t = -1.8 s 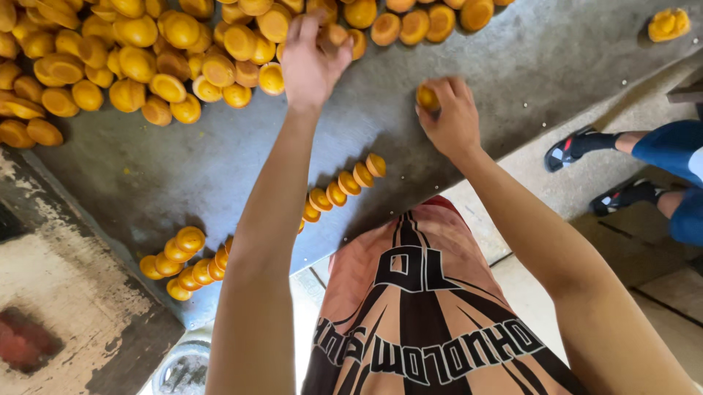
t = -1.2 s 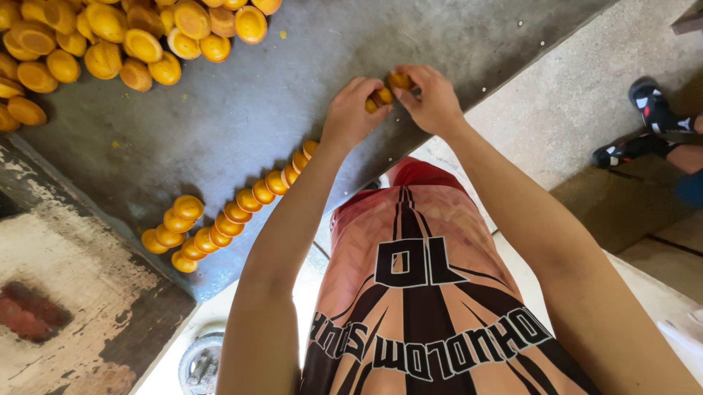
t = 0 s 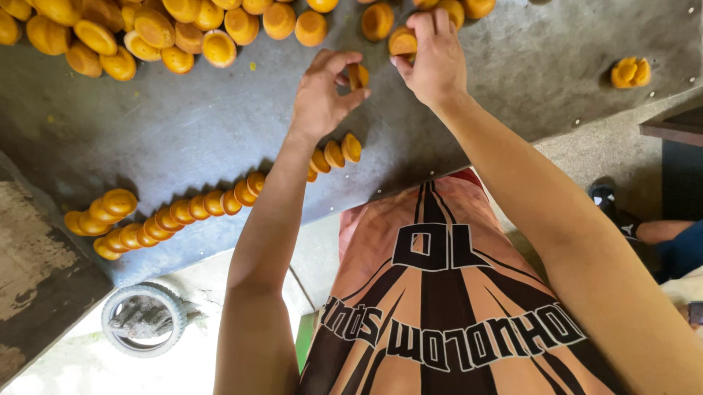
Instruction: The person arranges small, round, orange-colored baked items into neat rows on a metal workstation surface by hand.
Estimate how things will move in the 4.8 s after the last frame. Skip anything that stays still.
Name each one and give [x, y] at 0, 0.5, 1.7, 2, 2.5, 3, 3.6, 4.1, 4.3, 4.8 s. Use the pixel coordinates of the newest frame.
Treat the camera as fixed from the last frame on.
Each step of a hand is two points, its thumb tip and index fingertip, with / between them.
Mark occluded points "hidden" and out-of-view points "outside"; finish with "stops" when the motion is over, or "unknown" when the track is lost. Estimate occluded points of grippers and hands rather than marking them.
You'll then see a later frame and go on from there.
round orange pastry: [357, 77] [368, 139] [371, 142] [371, 142] [371, 142] [371, 142] [371, 142] [371, 142] [371, 142] hidden
round orange pastry: [403, 43] [393, 117] [387, 132] [387, 132] [387, 132] [387, 132] [387, 132] [387, 132] [387, 132] hidden
round orange pastry: hidden hidden [365, 60] [410, 108] [414, 120] [404, 125] stops
round orange pastry: hidden hidden [452, 100] [448, 107] [433, 107] [423, 113] stops
round orange pastry: hidden hidden hidden hidden hidden hidden hidden [397, 1] [442, 77] [444, 111]
round orange pastry: hidden hidden hidden hidden hidden hidden [473, 3] [496, 80] [482, 90] [460, 100]
left hand: [368, 95]/[360, 57] [370, 159]/[364, 138] [379, 72]/[369, 41] [414, 130]/[410, 94] [413, 136]/[418, 105] [402, 139]/[409, 108] [425, 15]/outside [421, 51]/[428, 18] [443, 88]/[442, 56] [446, 124]/[438, 99]
right hand: [401, 59]/[414, 26] [390, 136]/[403, 124] [442, 112]/[457, 91] [444, 118]/[455, 96] [428, 118]/[438, 98] [418, 124]/[429, 103] [472, 3]/outside [489, 96]/[506, 89] [477, 104]/[497, 89] [458, 118]/[473, 95]

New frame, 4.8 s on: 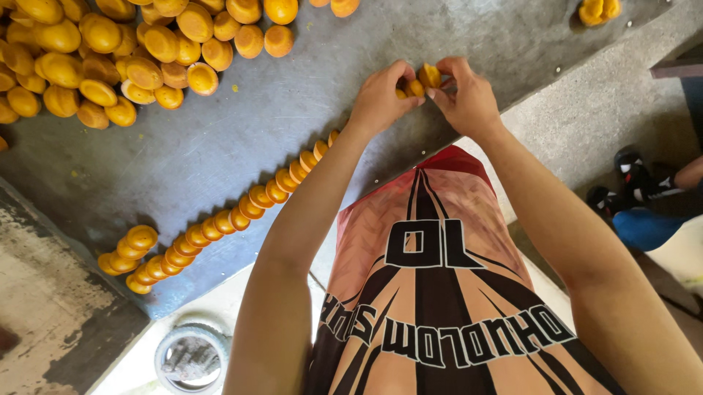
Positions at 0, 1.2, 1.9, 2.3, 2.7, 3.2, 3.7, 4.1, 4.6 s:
round orange pastry: [415, 88] hidden [457, 44] stops
round orange pastry: [431, 76] [482, 29] stops
round orange pastry: hidden outside [510, 10] stops
round orange pastry: hidden outside outside outside [485, 2] [497, 29] [497, 34] stops
round orange pastry: hidden outside outside outside outside [556, 2] [517, 22] [512, 29] [512, 29]
round orange pastry: hidden outside outside outside outside outside outside outside [358, 8]
split orange pastry: [599, 10] [599, 10] [599, 10] [599, 10] [599, 10] [576, 30] [594, 29] hidden hidden
left hand: [421, 101]/[408, 78] [457, 43]/[451, 44] [452, 38]/[443, 38] outside outside [492, 16]/[484, 17] [494, 20]/[484, 24] outside [357, 1]/outside
right hand: [432, 92]/[441, 67] [502, 38]/[508, 8] [482, 59]/[486, 23] outside outside [552, 12]/outside [517, 26]/[528, 3] outside outside

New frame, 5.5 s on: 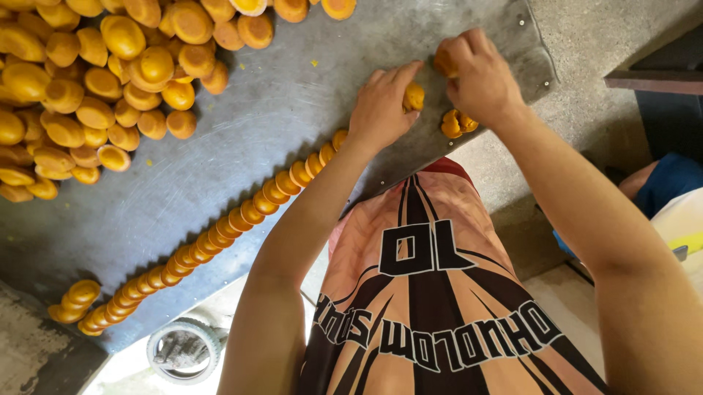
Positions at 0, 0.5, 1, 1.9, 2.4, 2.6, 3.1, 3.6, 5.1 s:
round orange pastry: [446, 60] [431, 80] hidden hidden hidden [424, 88] [424, 88] hidden hidden
round orange pastry: hidden hidden [342, 11] [487, 39] [458, 59] [462, 57] [462, 57] hidden hidden
round orange pastry: hidden hidden hidden [356, 52] [356, 52] [339, 68] [292, 115] [66, 302] [28, 324]
round orange pastry: hidden hidden hidden hidden hidden hidden outside [239, 126] [8, 330]
left hand: [420, 111]/[422, 61] [408, 114]/[404, 52] [318, 2]/[311, 10] [465, 56]/[465, 45] [451, 90]/[464, 11] [404, 70]/[398, 18] [316, 126]/[282, 96] [96, 290]/[45, 291] [13, 236]/outside
right hand: [454, 84]/[442, 50] [436, 105]/[427, 56] [336, 3]/[363, 3] [492, 48]/[511, 23] [466, 66]/[479, 42] [486, 46]/[503, 22] outside [292, 91]/[299, 84] [41, 188]/outside

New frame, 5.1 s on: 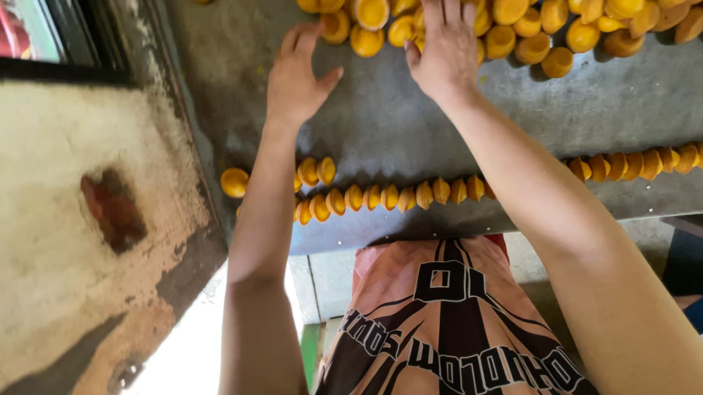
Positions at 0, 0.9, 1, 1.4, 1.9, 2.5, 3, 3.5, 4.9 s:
round orange pastry: [417, 42] [383, 154] [375, 158] [365, 168] stops
round orange pastry: hidden hidden hidden hidden [375, 13] [383, 137] [377, 161] stops
round orange pastry: hidden hidden hidden hidden [444, 97] [436, 143] [398, 160] stops
round orange pastry: hidden hidden hidden hidden hidden [372, 43] [372, 43] [372, 37] [419, 160]
round orange pastry: hidden hidden hidden hidden hidden [428, 55] [428, 55] [427, 55] [436, 162]
left hand: [336, 73]/[319, 29] [345, 180]/[361, 147] [341, 181]/[358, 141] [344, 178]/[352, 123] [389, 30]/outside [394, 160]/[393, 116] [384, 185]/[393, 141] [376, 70]/[377, 25] [417, 179]/[428, 130]
right hand: [409, 43]/outside [377, 167]/[388, 152] [368, 169]/[380, 153] [393, 130]/[408, 110] [442, 108]/[448, 81] [430, 155]/[441, 132] [388, 171]/[404, 151] [418, 92]/[420, 56] [431, 158]/[442, 134]

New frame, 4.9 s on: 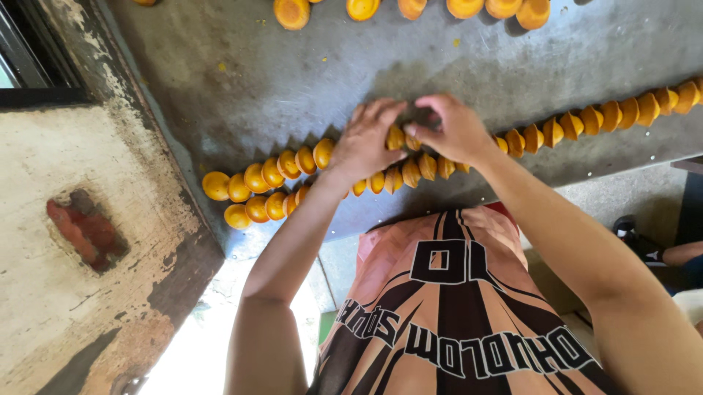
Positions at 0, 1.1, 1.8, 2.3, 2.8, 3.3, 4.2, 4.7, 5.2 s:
round orange pastry: [291, 11] [298, 100] [440, 141] [435, 129] [433, 141] stops
round orange pastry: [412, 5] [411, 6] [480, 95] [451, 117] [448, 132] stops
round orange pastry: hidden hidden hidden hidden outside [479, 81] [473, 119] stops
round orange pastry: hidden hidden hidden hidden [528, 12] [529, 73] [490, 112] stops
round orange pastry: hidden hidden hidden hidden hidden hidden hidden [495, 12] [563, 53]
left hand: [397, 157]/[401, 105] [314, 110]/[285, 81] [448, 162]/[446, 131] [443, 147]/[437, 115] [477, 41]/outside [479, 60]/[470, 52] [456, 82]/[442, 73] unknown
right hand: [409, 135]/[417, 107] outside/[417, 0] [480, 112]/[490, 101] [452, 133]/[460, 115] [544, 10]/[560, 19] [531, 81]/[556, 72] [503, 131]/[519, 99] [499, 15]/[508, 1] [580, 48]/[584, 42]

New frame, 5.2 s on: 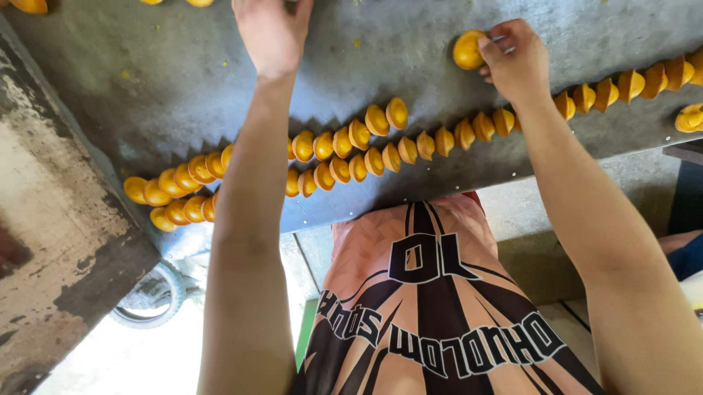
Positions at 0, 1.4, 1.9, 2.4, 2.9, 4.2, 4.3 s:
round orange pastry: [470, 49] [434, 100] stops
round orange pastry: hidden hidden hidden hidden hidden [69, 105] [94, 136]
bunch of orange pastries: hidden hidden hidden outside outside [135, 73] [135, 73]
left hand: outside [380, 111]/[376, 70] [142, 102]/[111, 90] unknown
right hand: [476, 45]/[484, 39] [435, 106]/[453, 83] [246, 128]/[244, 106] outside outside [142, 149]/[125, 132] [150, 150]/[134, 133]

